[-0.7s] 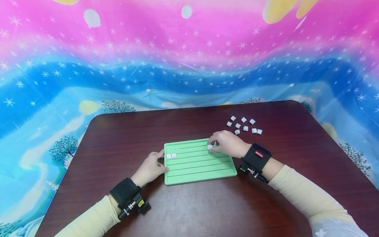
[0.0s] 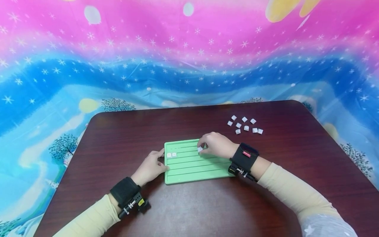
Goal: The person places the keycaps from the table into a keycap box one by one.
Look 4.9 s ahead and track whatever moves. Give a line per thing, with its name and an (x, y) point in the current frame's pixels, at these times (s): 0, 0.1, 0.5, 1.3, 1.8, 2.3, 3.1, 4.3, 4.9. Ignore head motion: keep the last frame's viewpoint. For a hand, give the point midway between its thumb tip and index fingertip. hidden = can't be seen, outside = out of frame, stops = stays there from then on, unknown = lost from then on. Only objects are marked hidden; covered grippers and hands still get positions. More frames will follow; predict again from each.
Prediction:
white keycap: (200, 149) (198, 150) (193, 150) (186, 152) (184, 153) (180, 154) stops
right hand: (200, 151) (198, 151) (193, 153) (186, 154) (184, 155) (181, 157) (181, 157) (181, 154) (205, 127)

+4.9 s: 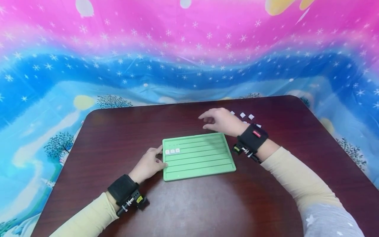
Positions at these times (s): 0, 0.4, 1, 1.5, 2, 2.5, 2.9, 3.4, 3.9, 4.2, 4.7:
white keycap: (236, 128) (236, 128) (236, 128) (238, 127) (237, 126) (233, 129) (226, 133) (214, 140) (206, 145) (203, 146) (197, 148)
right hand: (203, 123) (228, 121) (236, 127) (239, 127) (238, 127) (234, 131) (227, 135) (215, 142) (207, 148) (204, 149) (199, 151)

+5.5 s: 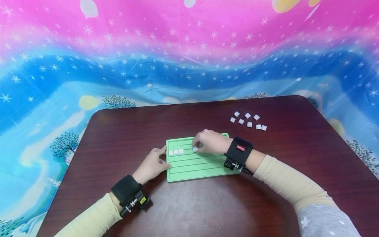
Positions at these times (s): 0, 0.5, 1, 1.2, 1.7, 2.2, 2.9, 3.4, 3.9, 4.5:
white keycap: (195, 149) (190, 150) (187, 150) stops
right hand: (196, 151) (191, 152) (189, 153) (188, 153) (189, 152) (187, 151) (208, 135) (246, 124) (263, 124) (265, 128)

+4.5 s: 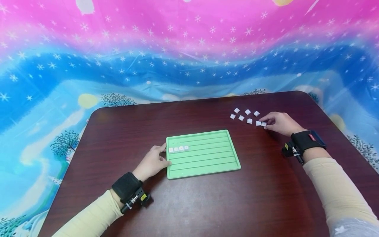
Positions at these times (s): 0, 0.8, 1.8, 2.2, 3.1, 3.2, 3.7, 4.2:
white keycap: (264, 124) (265, 124) (256, 127) (245, 128) (226, 134) (225, 135) (219, 137) (212, 139)
right hand: (265, 124) (267, 125) (258, 127) (247, 130) (229, 137) (227, 138) (221, 141) (214, 142)

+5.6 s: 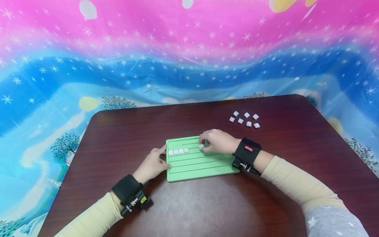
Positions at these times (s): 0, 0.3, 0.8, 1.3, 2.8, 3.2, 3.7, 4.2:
white keycap: (201, 146) (199, 148) (194, 149) stops
right hand: (202, 148) (201, 150) (196, 152) (194, 152) (192, 152) (193, 151) (208, 135) (232, 113)

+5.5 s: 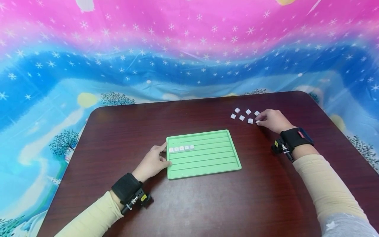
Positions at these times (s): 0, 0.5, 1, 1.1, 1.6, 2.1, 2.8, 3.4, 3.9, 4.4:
white keycap: (258, 122) (258, 122) (258, 121) (259, 121) (260, 121) (256, 124) (241, 129) (228, 135) (218, 138) (211, 142)
right hand: (260, 122) (260, 120) (260, 121) (261, 121) (262, 122) (258, 126) (243, 130) (229, 136) (220, 141) (212, 144)

